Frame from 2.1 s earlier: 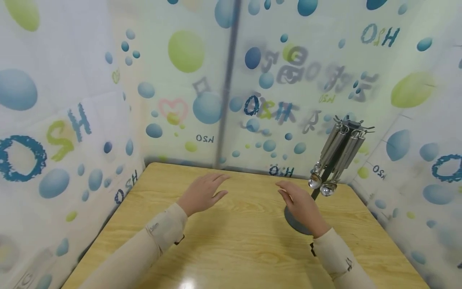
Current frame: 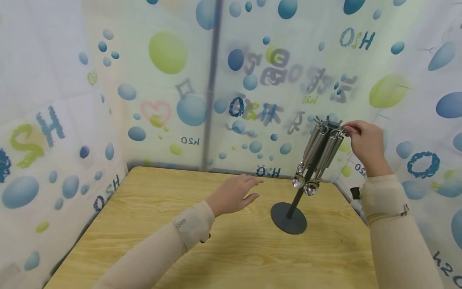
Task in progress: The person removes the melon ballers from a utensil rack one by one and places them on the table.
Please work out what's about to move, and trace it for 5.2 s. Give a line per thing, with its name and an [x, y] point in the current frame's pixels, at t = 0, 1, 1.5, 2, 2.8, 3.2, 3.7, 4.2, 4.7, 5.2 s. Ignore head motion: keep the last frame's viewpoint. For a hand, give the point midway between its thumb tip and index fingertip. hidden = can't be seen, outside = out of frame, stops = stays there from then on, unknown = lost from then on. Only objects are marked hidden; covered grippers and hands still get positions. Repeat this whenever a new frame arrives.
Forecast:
steel melon baller: [312, 155] [312, 155] [312, 155] [312, 155] [314, 158] [312, 159] [308, 158] [305, 157] [302, 158] [295, 162]
left hand: [258, 189] [289, 165] [299, 154] [306, 150] [312, 149] [313, 150] [311, 145] [310, 145] [306, 148] [298, 152]

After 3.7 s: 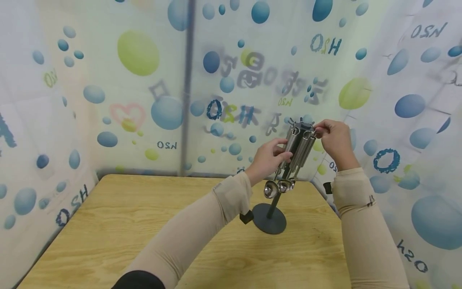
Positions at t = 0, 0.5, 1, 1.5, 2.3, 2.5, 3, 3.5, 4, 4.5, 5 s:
steel melon baller: [284, 158] [281, 157] [279, 159] [272, 163] [260, 174] [259, 176] [254, 183] [253, 189] [251, 195] [250, 200] [249, 205]
left hand: [287, 146] [286, 146] [283, 149] [275, 153] [263, 165] [261, 168] [256, 173] [255, 180] [252, 185] [250, 188] [249, 192]

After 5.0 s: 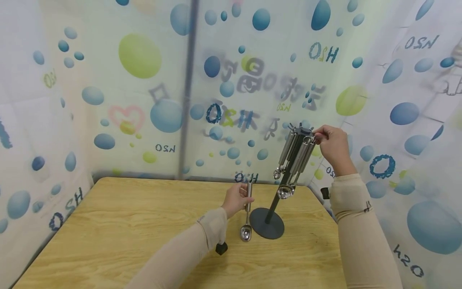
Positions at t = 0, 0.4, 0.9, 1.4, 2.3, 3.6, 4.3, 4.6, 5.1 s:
steel melon baller: [248, 209] [247, 211] [247, 214] [246, 218] [246, 224] [254, 237] stops
left hand: [248, 195] [246, 197] [244, 200] [244, 205] [243, 213] [252, 193] [274, 173] [282, 167] [291, 161]

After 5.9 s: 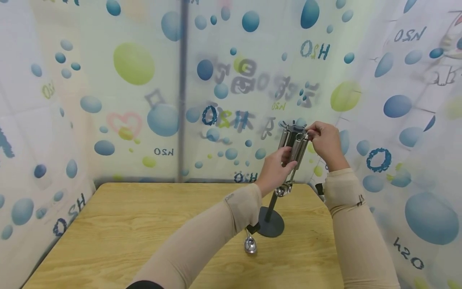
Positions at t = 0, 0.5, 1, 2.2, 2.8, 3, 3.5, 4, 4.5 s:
steel melon baller: [292, 162] [291, 163] [292, 165] [293, 165] [288, 168] [286, 169] [282, 172] [275, 175] [270, 177]
left hand: [292, 155] [291, 154] [292, 155] [294, 155] [290, 158] [288, 158] [283, 159] [277, 163] [272, 165]

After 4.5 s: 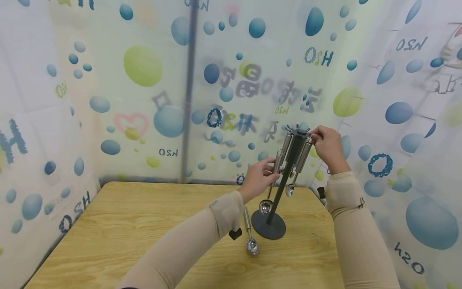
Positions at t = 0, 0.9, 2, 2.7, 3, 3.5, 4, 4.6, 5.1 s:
steel melon baller: [274, 178] [264, 183] [252, 189] [249, 191] [246, 194] [239, 202] [235, 210] [235, 218] [234, 220]
left hand: [275, 167] [265, 171] [255, 176] [251, 181] [248, 183] [241, 191] [238, 199] [238, 208] [236, 211]

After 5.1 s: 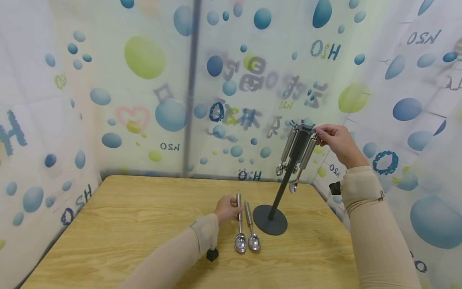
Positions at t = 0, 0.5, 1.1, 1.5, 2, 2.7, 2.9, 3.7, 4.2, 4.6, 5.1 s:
steel melon baller: [240, 219] [237, 218] [243, 219] [245, 218] [255, 230] stops
left hand: [238, 207] [235, 212] [235, 215] [237, 214] [235, 211] [265, 192] [279, 187] [299, 167] [303, 161] [306, 159] [312, 161]

